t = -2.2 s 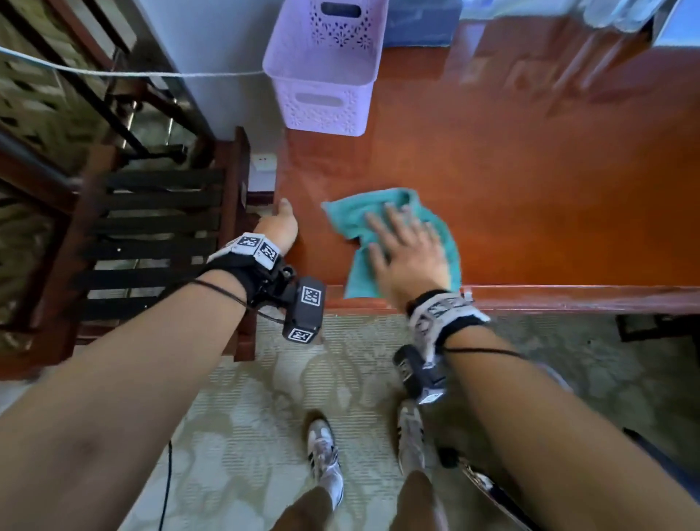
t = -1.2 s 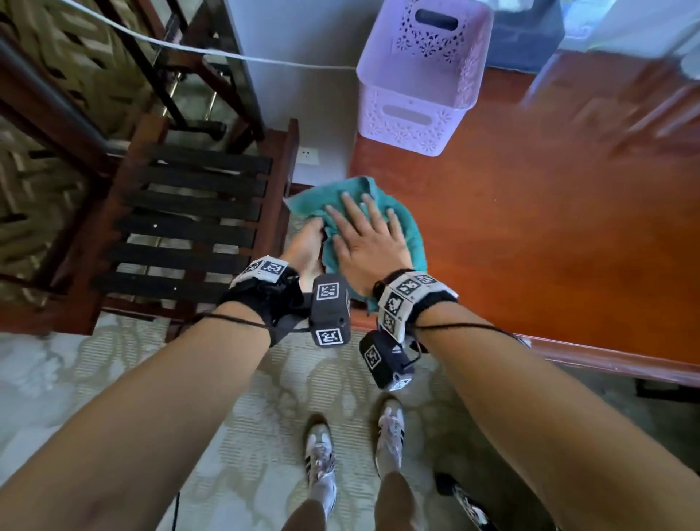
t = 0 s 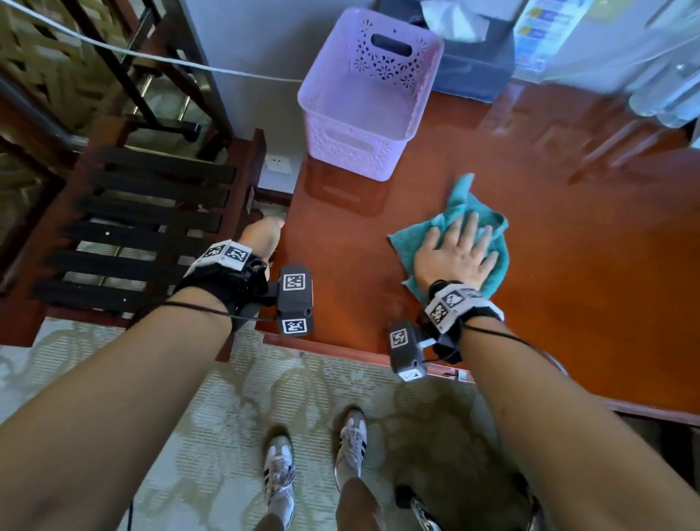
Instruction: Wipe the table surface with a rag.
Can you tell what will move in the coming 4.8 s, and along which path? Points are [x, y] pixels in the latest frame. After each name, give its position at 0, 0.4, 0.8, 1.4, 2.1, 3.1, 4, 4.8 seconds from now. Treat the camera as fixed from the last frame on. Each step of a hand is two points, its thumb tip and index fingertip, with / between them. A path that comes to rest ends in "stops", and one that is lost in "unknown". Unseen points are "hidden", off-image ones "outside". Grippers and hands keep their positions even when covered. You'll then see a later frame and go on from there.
teal cleaning rag: [454, 243] [329, 292] [505, 315] [440, 215] [436, 122] [523, 259] [604, 342] [673, 305]
left hand: [285, 219]/[286, 233] [290, 229]/[298, 247] [347, 229]/[302, 192] [382, 163]/[289, 127] [384, 163]/[295, 132] [442, 215]/[399, 187] [542, 280]/[533, 244] [633, 244]/[617, 219]
right hand: [436, 229]/[462, 213] [294, 309]/[289, 274] [479, 303]/[505, 277] [414, 209]/[413, 180] [422, 113]/[421, 93] [491, 251]/[505, 223] [578, 326]/[598, 301] [661, 289]/[669, 265]

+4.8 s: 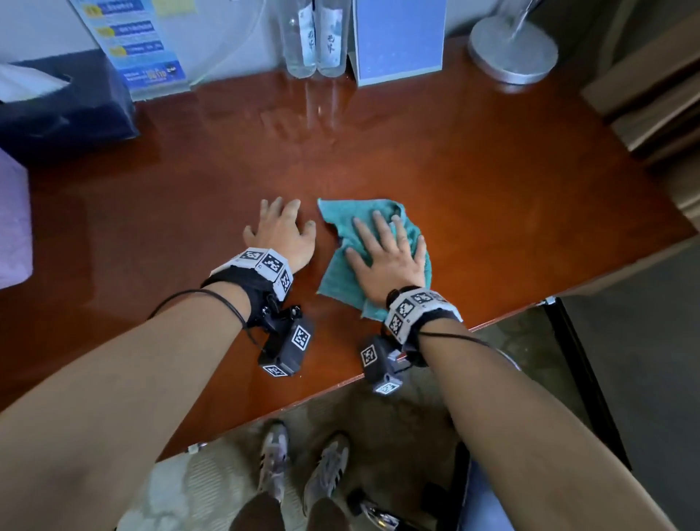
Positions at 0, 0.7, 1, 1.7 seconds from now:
teal cleaning rag: [372, 254] [490, 298] [443, 317] [290, 377]
left hand: [308, 219]/[296, 197] [348, 226]/[326, 197] [336, 219]/[322, 193] [67, 349]/[65, 317]
right hand: [349, 248]/[356, 218] [499, 294]/[535, 303] [453, 313]/[487, 335] [266, 360]/[313, 359]

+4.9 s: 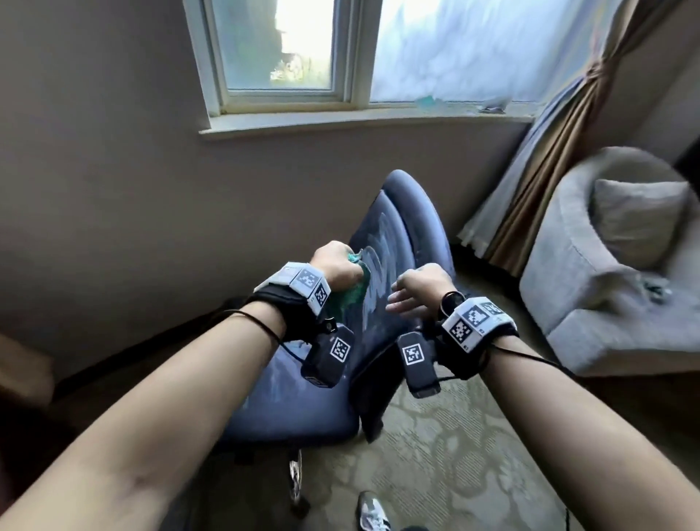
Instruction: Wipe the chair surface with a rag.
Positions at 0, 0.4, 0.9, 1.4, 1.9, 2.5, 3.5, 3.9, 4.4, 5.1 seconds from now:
teal cleaning rag: [350, 290] [394, 295] [388, 239] [373, 233] [335, 248] [303, 220] [287, 303] [299, 332] [299, 352] [297, 349]
black office chair: [355, 345] [402, 328] [399, 273] [386, 257] [328, 283] [283, 286] [224, 398] stops
left hand: [356, 273]/[357, 275] [395, 269]/[391, 270] [382, 227]/[382, 229] [367, 205]/[368, 217] [322, 221]/[321, 231] [284, 202]/[291, 206] [282, 314]/[280, 316] [316, 368]/[308, 361] [325, 422]/[335, 442] [313, 427]/[326, 437]
right hand: [400, 286]/[392, 293] [440, 277]/[427, 293] [428, 209]/[421, 219] [388, 217]/[371, 207] [361, 225]/[358, 218] [296, 207]/[284, 186] [287, 271]/[282, 278] [315, 298]/[305, 308] [297, 349]/[277, 352] [290, 361]/[271, 366]

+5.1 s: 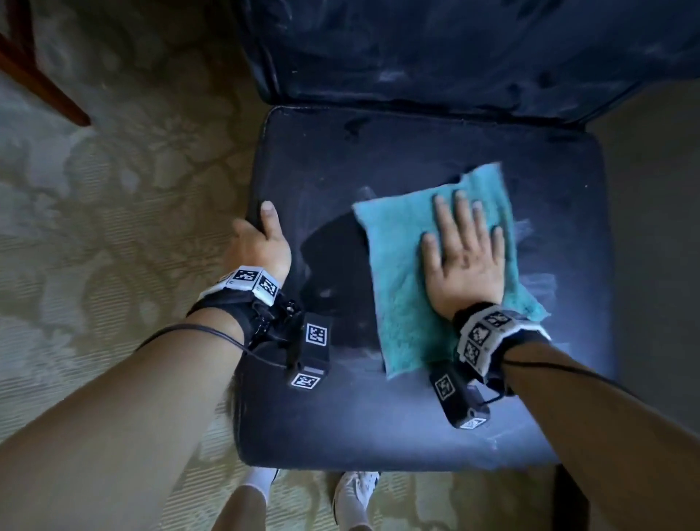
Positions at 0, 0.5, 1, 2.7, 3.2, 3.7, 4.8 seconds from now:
teal cleaning rag: [443, 268] [470, 257] [357, 286] hidden [304, 180] [364, 165] [504, 170]
left hand: [265, 203]/[249, 230] [258, 196]/[251, 230] [257, 206]/[252, 226] [199, 206]/[224, 224] [202, 199]/[234, 224] [226, 194]/[243, 211] [373, 92]/[351, 121]
right hand: [426, 238]/[438, 198] [437, 225]/[460, 198] [307, 294]/[303, 248] unknown

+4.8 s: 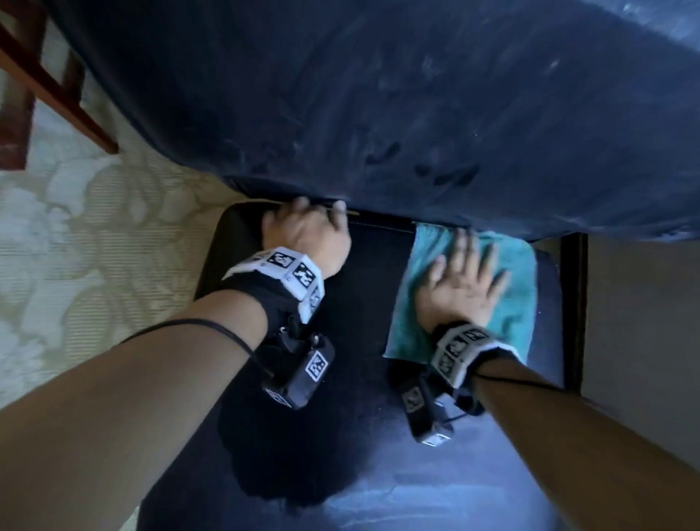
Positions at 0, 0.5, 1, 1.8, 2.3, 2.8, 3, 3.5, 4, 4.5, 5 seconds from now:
teal cleaning rag: [465, 293] [445, 290] [473, 298] [507, 300] [506, 312] [452, 379] [460, 309] [415, 316] [329, 300] [270, 259] [240, 310]
left hand: [339, 204]/[322, 219] [366, 199]/[355, 221] [389, 211]/[375, 220] [401, 213]/[376, 225] [395, 226]/[370, 226] [391, 223]/[374, 224] [388, 216]/[375, 218] [215, 234]/[213, 232] [182, 305]/[195, 308] [173, 286]/[195, 295] [162, 310]/[201, 323]
right hand: [441, 258]/[466, 229] [400, 248]/[416, 219] [445, 260]/[470, 230] [547, 281]/[552, 291] [521, 304]/[551, 298] [423, 369]/[444, 329] [452, 277]/[473, 246] [403, 286]/[424, 247] [294, 276]/[298, 235] [234, 234]/[234, 200] [185, 351]/[185, 311]

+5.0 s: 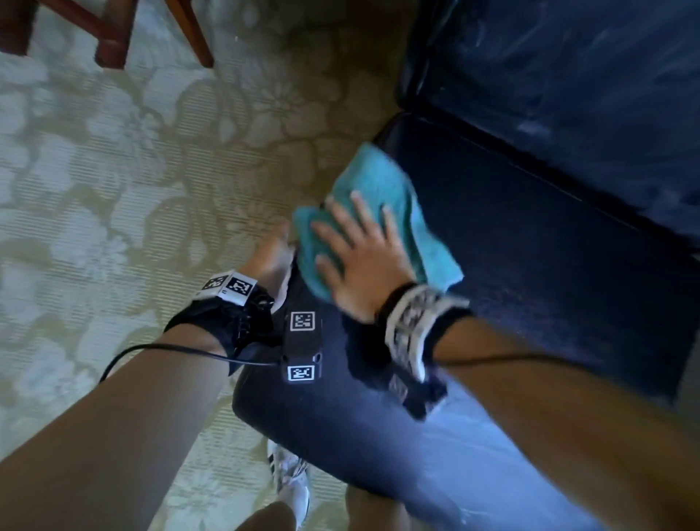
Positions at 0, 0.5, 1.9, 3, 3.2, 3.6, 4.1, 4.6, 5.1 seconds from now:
teal cleaning rag: [372, 230] [334, 320] [303, 357] [293, 390] [321, 380] [394, 426] [536, 382] [492, 419] [491, 440]
left hand: [292, 217]/[314, 239] [257, 261]/[289, 275] [217, 281]/[273, 308] [227, 308]/[257, 337] [240, 297]/[256, 306] [382, 342]/[340, 277] [448, 344]/[442, 286] [450, 358]/[451, 307] [485, 385]/[490, 324]
right hand: [319, 257]/[314, 222] [282, 357]/[273, 317] [251, 371]/[251, 325] [248, 409]/[238, 367] [309, 365]/[323, 320] [392, 406]/[408, 362] [553, 383]/[584, 358] [480, 410]/[505, 375] [487, 427]/[503, 384]

